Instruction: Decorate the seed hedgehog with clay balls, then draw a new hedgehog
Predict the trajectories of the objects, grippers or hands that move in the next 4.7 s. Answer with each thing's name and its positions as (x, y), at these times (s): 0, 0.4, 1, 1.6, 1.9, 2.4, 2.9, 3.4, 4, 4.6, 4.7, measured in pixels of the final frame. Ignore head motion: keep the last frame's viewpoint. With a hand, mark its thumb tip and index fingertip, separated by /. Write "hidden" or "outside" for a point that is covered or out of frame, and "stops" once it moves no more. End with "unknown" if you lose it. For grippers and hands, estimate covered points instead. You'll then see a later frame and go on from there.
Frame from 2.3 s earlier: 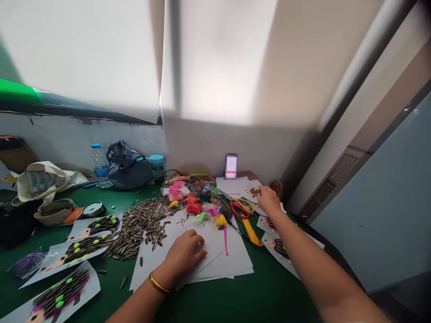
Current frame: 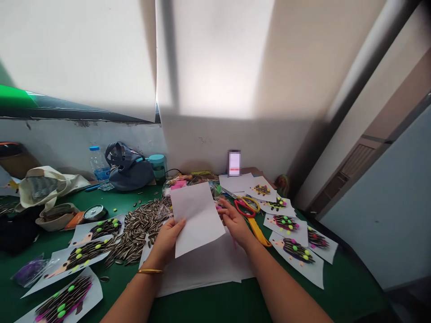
white paper sheet: (197, 218) (198, 222) (200, 215) (205, 222) (205, 223) (204, 224) (210, 253) (202, 231) (202, 231) (206, 224) (207, 224)
left hand: (190, 221)/(189, 220) (189, 220)/(192, 216) (192, 221)/(192, 216) (192, 222)/(193, 221) (191, 222)/(193, 223) (191, 222)/(192, 224) (200, 238)/(196, 242) (201, 230)/(203, 225) (189, 221)/(189, 229) (202, 229)/(204, 233) (202, 228)/(203, 234)
right hand: (221, 216)/(217, 202) (213, 228)/(213, 227) (215, 219)/(217, 209) (218, 218)/(215, 212) (216, 219)/(215, 215) (216, 220)/(214, 215) (216, 238)/(213, 236) (212, 222)/(212, 224) (210, 224)/(211, 225) (216, 218)/(215, 219) (216, 217)/(215, 217)

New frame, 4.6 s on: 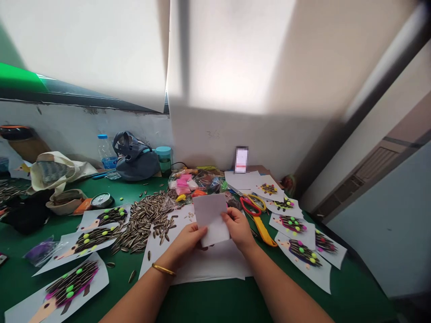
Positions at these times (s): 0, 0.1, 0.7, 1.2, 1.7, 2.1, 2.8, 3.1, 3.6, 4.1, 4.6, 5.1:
white paper sheet: (211, 219) (212, 218) (211, 245) (214, 243) (208, 252) (206, 248) (195, 214) (190, 212) (190, 212) (187, 211) (148, 199) (150, 199)
yellow utility knife: (263, 231) (263, 231) (263, 231) (263, 231) (263, 231) (263, 231) (263, 231) (259, 225) (246, 221) (242, 202) (229, 215) (237, 213)
left hand: (208, 223)/(209, 227) (208, 222)/(207, 229) (202, 228)/(206, 230) (198, 223)/(200, 224) (204, 231)/(208, 233) (197, 225)/(199, 228) (191, 213)/(191, 209) (186, 210)/(185, 205) (186, 211)/(186, 206) (184, 210)/(184, 205) (148, 201)/(143, 195) (149, 201)/(146, 196)
right hand: (222, 213)/(220, 214) (223, 212)/(220, 213) (220, 224)/(218, 213) (223, 226)/(219, 228) (215, 232)/(210, 234) (227, 232)/(225, 238) (232, 228)/(229, 232) (259, 228)/(259, 220) (249, 215)/(241, 214) (239, 208)/(243, 210) (238, 223)/(237, 220) (243, 224)/(243, 220)

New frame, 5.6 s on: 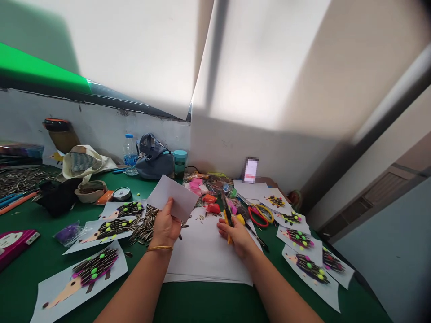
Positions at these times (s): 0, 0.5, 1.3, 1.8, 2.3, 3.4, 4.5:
white paper sheet: (174, 198) (187, 203) (184, 204) (187, 204) (191, 205) (196, 208) (200, 210)
left hand: (171, 199)/(169, 194) (184, 203)/(182, 198) (182, 203)/(181, 199) (185, 203)/(184, 198) (188, 204)/(185, 198) (193, 205)/(190, 203) (197, 207)/(195, 206)
right hand: (219, 222)/(222, 219) (227, 228)/(227, 228) (229, 230)/(226, 220) stops

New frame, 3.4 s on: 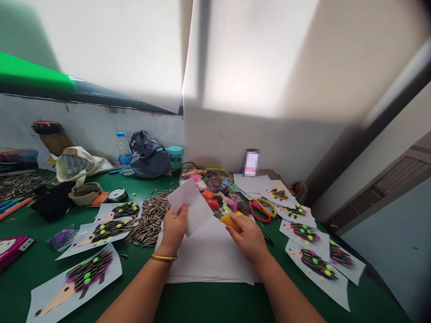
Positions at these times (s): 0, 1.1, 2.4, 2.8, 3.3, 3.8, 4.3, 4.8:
white paper sheet: (192, 206) (196, 209) (203, 214) (202, 215) (202, 214) (186, 205) (182, 203) (200, 211)
left hand: (188, 204)/(186, 201) (191, 206)/(191, 205) (201, 211)/(201, 210) (200, 211)/(200, 210) (200, 210)/(199, 207) (183, 204)/(181, 199) (180, 202)/(178, 199) (198, 209)/(196, 209)

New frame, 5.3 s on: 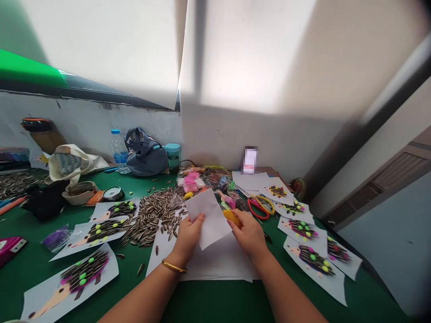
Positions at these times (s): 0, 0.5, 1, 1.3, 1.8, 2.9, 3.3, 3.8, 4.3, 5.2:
white paper sheet: (208, 218) (211, 221) (213, 224) (210, 221) (211, 221) (211, 220) (213, 224) (220, 231) (215, 252) (215, 242)
yellow utility knife: (231, 216) (232, 214) (234, 212) (254, 204) (256, 199) hidden (257, 209) stops
left hand: (208, 214)/(207, 214) (210, 216)/(209, 215) (212, 218)/(211, 218) (210, 216)/(209, 216) (210, 216)/(209, 216) (210, 216)/(209, 215) (214, 220)/(211, 216) (187, 204)/(201, 210) (213, 226)/(213, 219) (208, 226)/(212, 227)
right hand: (231, 220)/(231, 211) (232, 219)/(231, 210) (237, 214)/(237, 206) (254, 207)/(256, 201) (257, 200)/(256, 204) unknown

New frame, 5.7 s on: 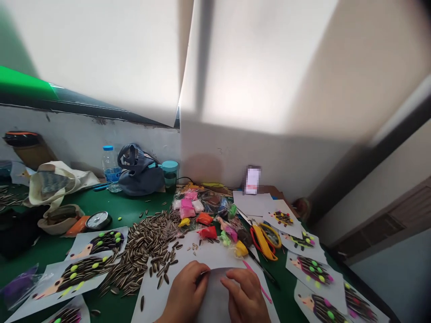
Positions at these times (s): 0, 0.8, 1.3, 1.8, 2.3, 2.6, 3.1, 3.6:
white paper sheet: (217, 294) (211, 295) (216, 304) (218, 294) (222, 291) (221, 289) (221, 288) (222, 283)
left hand: (208, 274)/(211, 275) (202, 273)/(206, 271) (196, 290)/(197, 279) (200, 295)/(193, 263) (199, 297)/(203, 276) (201, 303)/(203, 274) (199, 299)/(202, 274) (199, 297)/(202, 277)
right hand: (238, 289)/(224, 280) (232, 291)/(218, 277) (245, 298)/(242, 274) (247, 290)/(238, 271) (248, 286)/(240, 267) (244, 286)/(237, 266) (249, 288)/(240, 271) (248, 284)/(238, 269)

